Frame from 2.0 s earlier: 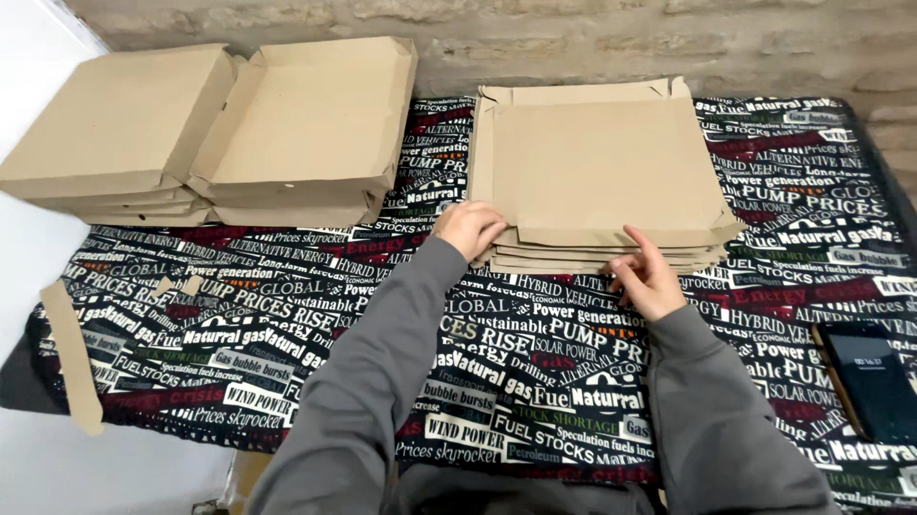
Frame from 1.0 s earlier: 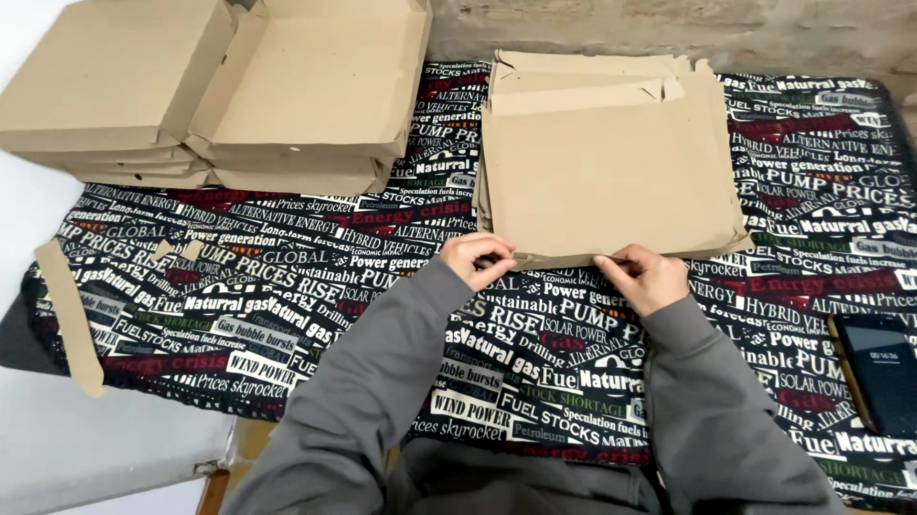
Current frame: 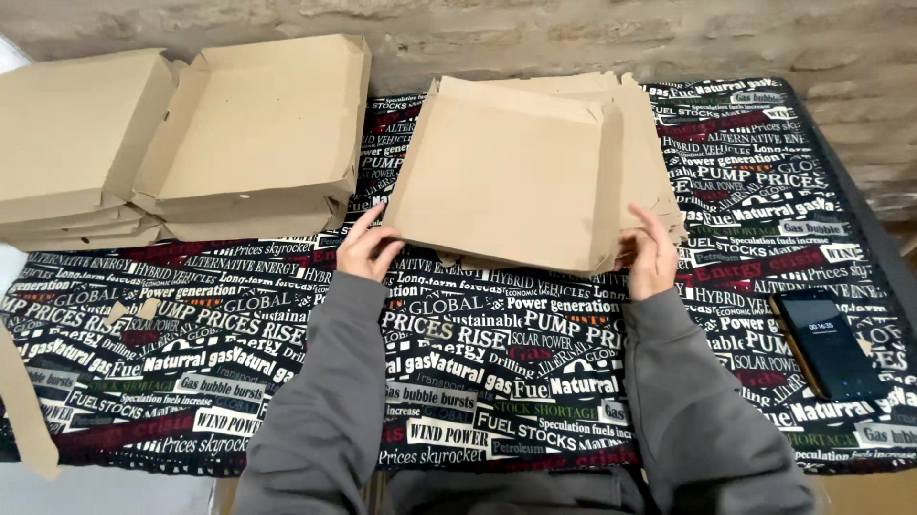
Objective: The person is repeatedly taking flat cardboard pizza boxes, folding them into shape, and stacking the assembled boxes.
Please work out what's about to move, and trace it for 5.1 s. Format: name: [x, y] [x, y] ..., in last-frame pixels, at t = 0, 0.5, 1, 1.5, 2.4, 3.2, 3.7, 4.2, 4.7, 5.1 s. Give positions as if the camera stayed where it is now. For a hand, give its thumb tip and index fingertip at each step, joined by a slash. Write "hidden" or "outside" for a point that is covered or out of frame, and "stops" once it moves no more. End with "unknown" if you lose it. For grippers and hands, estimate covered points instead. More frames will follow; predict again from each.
brown cardboard pizza box base: [504, 175] [493, 204] [495, 205] [498, 203] [487, 208] [523, 298] [516, 305] [530, 310] [513, 229] [519, 226]
left hand: [401, 242]/[399, 236] [465, 275]/[457, 253] [523, 333]/[514, 330] [524, 328]/[517, 328] [528, 325]/[509, 327] [411, 245]/[399, 221] [418, 251]/[417, 245] [435, 299]/[441, 247] [415, 239]/[409, 222] [377, 196]/[357, 169]
right hand: [642, 231]/[630, 206] [548, 306]/[542, 282] [546, 292]/[549, 286] [545, 287]/[550, 283] [563, 258]/[580, 226] [665, 224]/[660, 219] [656, 207]/[654, 204] [666, 214]/[640, 204] [628, 228]/[626, 216] [623, 247]/[623, 215]

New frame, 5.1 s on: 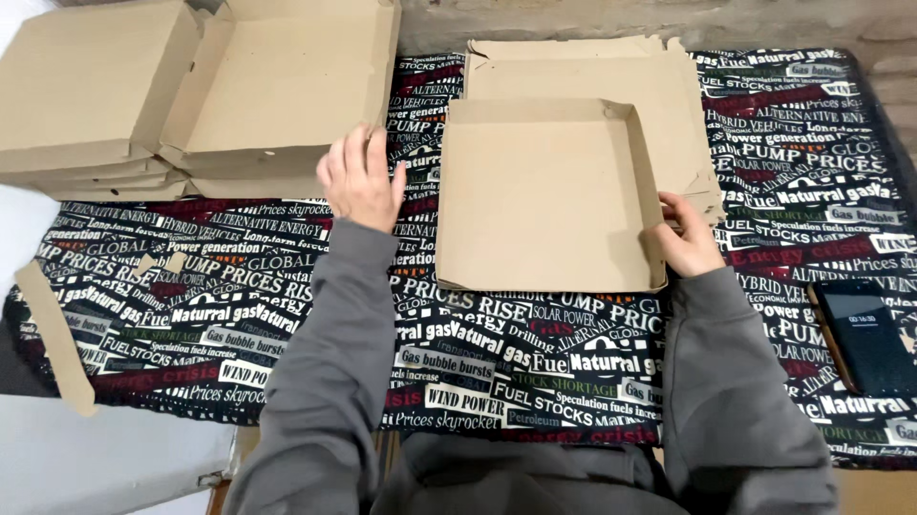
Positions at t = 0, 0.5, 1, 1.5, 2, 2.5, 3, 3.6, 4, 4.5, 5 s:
brown cardboard pizza box lid: [284, 79] [363, 51] [616, 105] [571, 184] [537, 189] [524, 246] [511, 289] [554, 250] [578, 293] [605, 258] [534, 214]
left hand: [398, 160]/[380, 129] [409, 112]/[371, 63] [342, 241]/[323, 178] [456, 283]/[429, 279] [435, 273]/[414, 266] [427, 233]/[414, 225] [385, 206]/[390, 204] [449, 254]/[438, 217] [457, 284]/[465, 232] [460, 285]/[460, 242] [382, 217]/[390, 187]
right hand: [651, 226]/[654, 192] [693, 198]/[691, 203] [682, 268]/[670, 232] [663, 245]/[667, 244] [631, 238]/[636, 239] [648, 289]/[644, 270] [636, 320]/[630, 302] [670, 311]/[679, 285] [705, 249]/[700, 230] [756, 202]/[775, 175] [709, 204]/[700, 188]

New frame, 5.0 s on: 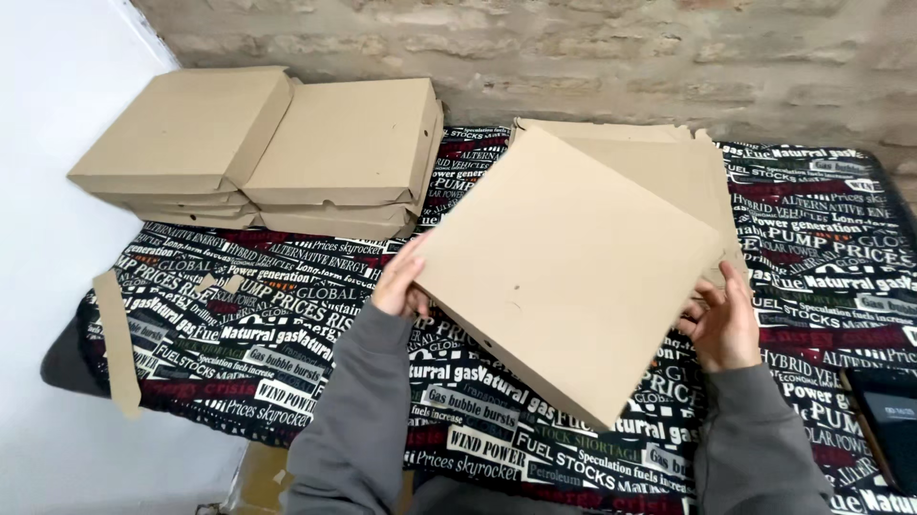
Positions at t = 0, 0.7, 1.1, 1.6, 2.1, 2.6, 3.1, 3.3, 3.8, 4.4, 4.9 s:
brown cardboard pizza box lid: [566, 265] [334, 142] [340, 127] stops
brown cardboard pizza box lid: [666, 172] [666, 172] [666, 172] [633, 201] [636, 207] [619, 219] [619, 226] [616, 226] [603, 213] [587, 230] [577, 230]
left hand: [427, 256]/[435, 232] [213, 191]/[192, 216] [400, 189]/[383, 171] [511, 266]/[509, 249] [514, 255]/[514, 258] [521, 321]/[522, 290] [521, 307]/[518, 300] [523, 309]/[518, 304] [486, 273]/[480, 268] [450, 249]/[446, 233] [572, 355]/[558, 351]
right hand: [731, 275]/[723, 259] [647, 313]/[643, 295] [625, 328]/[630, 304] [627, 328]/[629, 305] [647, 312]/[662, 275] [645, 300]/[659, 297] [632, 306]/[648, 305] [619, 311]/[632, 309] [646, 303]/[663, 277] [607, 340]/[608, 321] [585, 338]/[596, 329]

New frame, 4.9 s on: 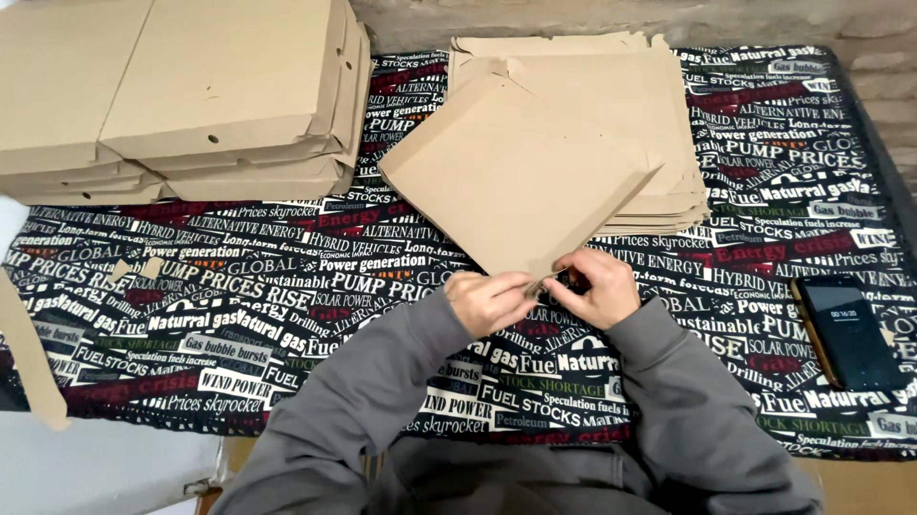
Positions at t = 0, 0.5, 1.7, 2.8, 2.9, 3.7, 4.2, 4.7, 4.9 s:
brown cardboard pizza box lid: [516, 172] [517, 172] [532, 180] [516, 232] [516, 231] [528, 231] [538, 231] [552, 222] [534, 153]
left hand: [532, 302]/[517, 299] [533, 297]/[521, 277] [432, 242]/[408, 222] [391, 222]/[373, 222] [390, 220]/[373, 220] [396, 216]/[385, 217] [410, 215]/[393, 182] [399, 201]/[416, 187] [364, 189]/[377, 173]
right hand: [545, 281]/[556, 270] [537, 283]/[539, 281] [645, 225]/[646, 209] [655, 219]/[661, 201] [660, 216]/[653, 202] [697, 213]/[685, 214] [710, 214]/[696, 198] [760, 225]/[689, 178] [714, 207]/[672, 198]

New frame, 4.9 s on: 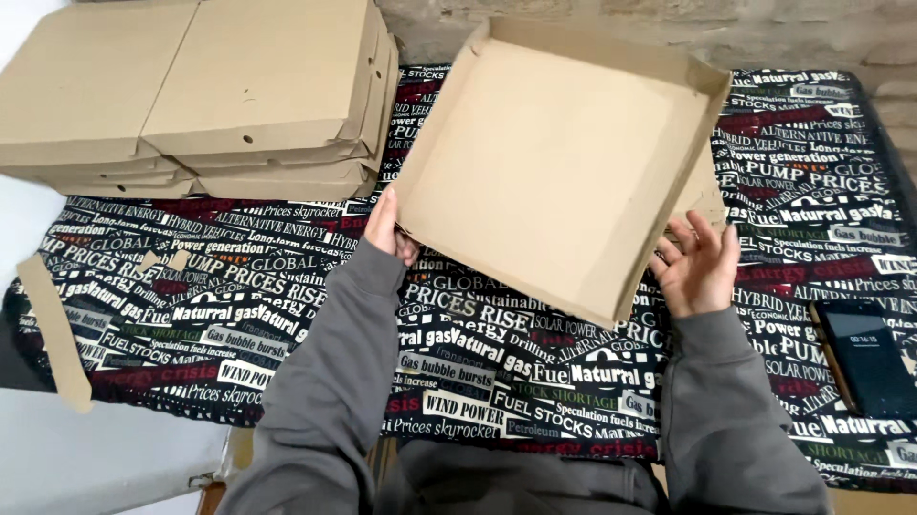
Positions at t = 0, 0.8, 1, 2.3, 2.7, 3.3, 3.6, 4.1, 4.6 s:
brown cardboard pizza box lid: [556, 164] [270, 69] stops
brown cardboard pizza box base: [649, 110] [649, 110] [649, 110] [611, 137] [523, 205] [569, 179] [557, 175] stops
left hand: [388, 192]/[401, 177] [126, 118]/[144, 131] [108, 115]/[118, 140] [528, 201]/[526, 206] [597, 323]/[595, 298] [496, 254]/[488, 254] [498, 252]/[487, 251] [462, 255]/[455, 223] [459, 239]/[456, 234]
right hand: [735, 225]/[692, 214] [649, 237]/[636, 228] [649, 239]/[637, 230] [632, 243]/[643, 211] [623, 246]/[644, 215] [688, 234]/[709, 209] [634, 251]/[646, 236] [646, 240]/[652, 238] [655, 236]/[667, 239]

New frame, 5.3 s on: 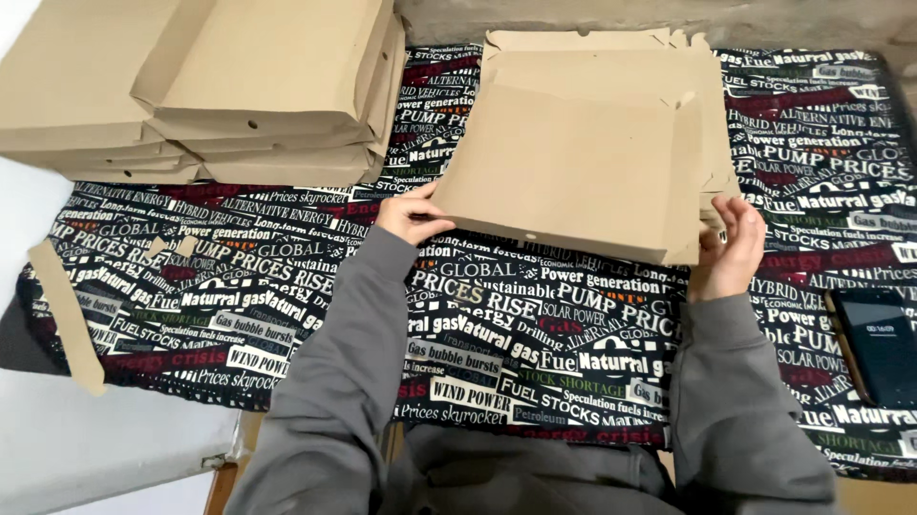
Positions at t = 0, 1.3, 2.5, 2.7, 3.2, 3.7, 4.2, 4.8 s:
brown cardboard pizza box lid: [265, 50] [265, 50] [265, 50] [265, 50] [268, 32] [352, 9] [651, 38] [595, 120]
brown cardboard pizza box base: [573, 169] [593, 244] [568, 142] [571, 147] [570, 148] [585, 239] stops
left hand: [451, 225]/[450, 216] [426, 255]/[428, 244] [460, 222]/[456, 211] [475, 228]/[471, 199] [345, 99]/[349, 76] [385, 90]/[334, 57] [362, 181]/[348, 139] [485, 202]/[462, 206]
right hand: [751, 213]/[736, 203] [766, 216]/[737, 207] [717, 210]/[709, 197] [671, 223]/[671, 208] [674, 223]/[674, 212] [687, 220]/[688, 209] [739, 237]/[733, 175] [681, 202]/[678, 217]

